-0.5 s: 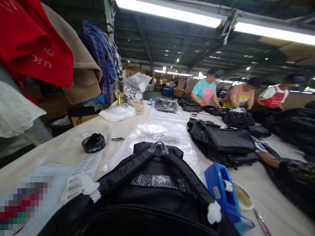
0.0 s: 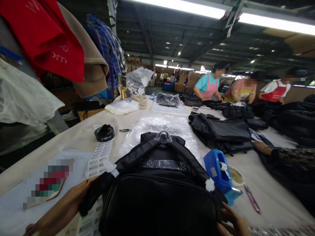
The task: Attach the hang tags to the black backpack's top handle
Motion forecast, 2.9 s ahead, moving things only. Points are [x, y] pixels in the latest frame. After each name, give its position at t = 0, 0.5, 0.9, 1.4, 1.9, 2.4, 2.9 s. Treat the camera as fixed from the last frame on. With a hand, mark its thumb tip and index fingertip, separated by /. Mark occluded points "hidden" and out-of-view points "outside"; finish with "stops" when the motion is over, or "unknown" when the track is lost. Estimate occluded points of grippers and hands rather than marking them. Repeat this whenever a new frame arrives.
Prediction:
black backpack: [160, 190] [160, 185] [160, 187] [160, 185] [156, 180] [157, 179] [160, 179]
left hand: [93, 178]/[104, 178] [124, 186]/[121, 186] [124, 188]/[125, 166] [132, 178]/[128, 164] [131, 186]/[129, 169] [124, 197]/[130, 182] [155, 157]/[154, 145]

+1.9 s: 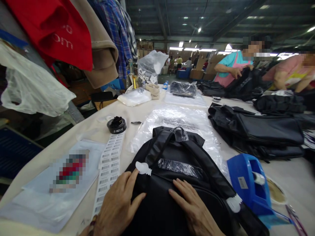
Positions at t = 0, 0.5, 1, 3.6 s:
black backpack: [170, 187] [170, 185] [174, 147] [174, 147]
left hand: [141, 191]/[140, 171] [134, 201]/[141, 184] [169, 156]/[167, 142] [175, 144]/[173, 147]
right hand: [186, 205]/[169, 191] [166, 207]/[159, 186] [166, 207]/[159, 187] [174, 158]/[176, 145]

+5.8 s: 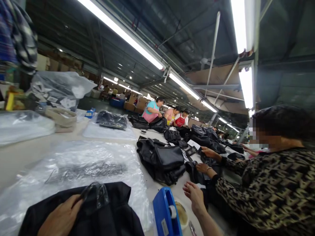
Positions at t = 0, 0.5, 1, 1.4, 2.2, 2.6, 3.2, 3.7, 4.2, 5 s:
bunch of black and white hang tags: [194, 147] [196, 158] [189, 164] [139, 186] [101, 197] [92, 198] [89, 206] [80, 232] outside [86, 232]
right hand: [186, 183]/[187, 182] [206, 170]/[202, 171] [196, 161]/[195, 161] [151, 181]/[149, 177] [122, 223]/[128, 203] [103, 215]/[113, 202] [113, 199]/[118, 188] [110, 178]/[114, 171] [108, 187]/[103, 186] [90, 192]/[100, 186]

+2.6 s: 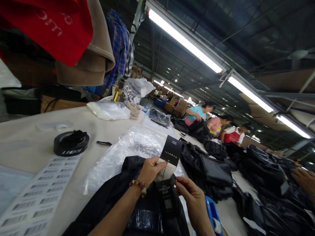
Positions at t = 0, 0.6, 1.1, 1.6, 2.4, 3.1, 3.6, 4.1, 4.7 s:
bunch of black and white hang tags: [168, 168] [168, 172] [167, 184] [161, 187] [163, 188] [160, 189] [158, 189] [156, 187] [157, 202]
left hand: [168, 162]/[165, 168] [168, 166]/[168, 163] [175, 195]/[178, 172] [171, 183]/[173, 175] [167, 170]/[163, 173] unknown
right hand: [176, 183]/[176, 179] [190, 176]/[190, 171] [190, 160]/[189, 157] [191, 165]/[188, 163] [166, 164]/[166, 163] unknown

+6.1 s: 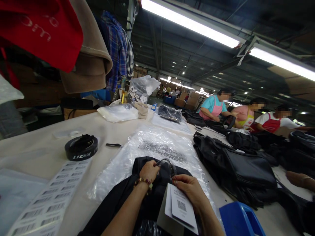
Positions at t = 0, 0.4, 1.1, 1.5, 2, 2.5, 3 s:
bunch of black and white hang tags: [178, 208] [164, 203] [160, 196] [167, 197] [165, 196] [164, 199] [165, 200]
left hand: [161, 164]/[159, 171] [162, 166]/[161, 171] [165, 170]/[165, 174] [164, 166]/[161, 173] [164, 165]/[160, 170] [160, 165]/[160, 169] [160, 164]/[159, 162]
right hand: [174, 182]/[172, 181] [172, 179]/[169, 178] [167, 178]/[164, 179] [165, 199]/[169, 193] [165, 193]/[164, 183] [166, 190]/[166, 182] [167, 187]/[166, 178]

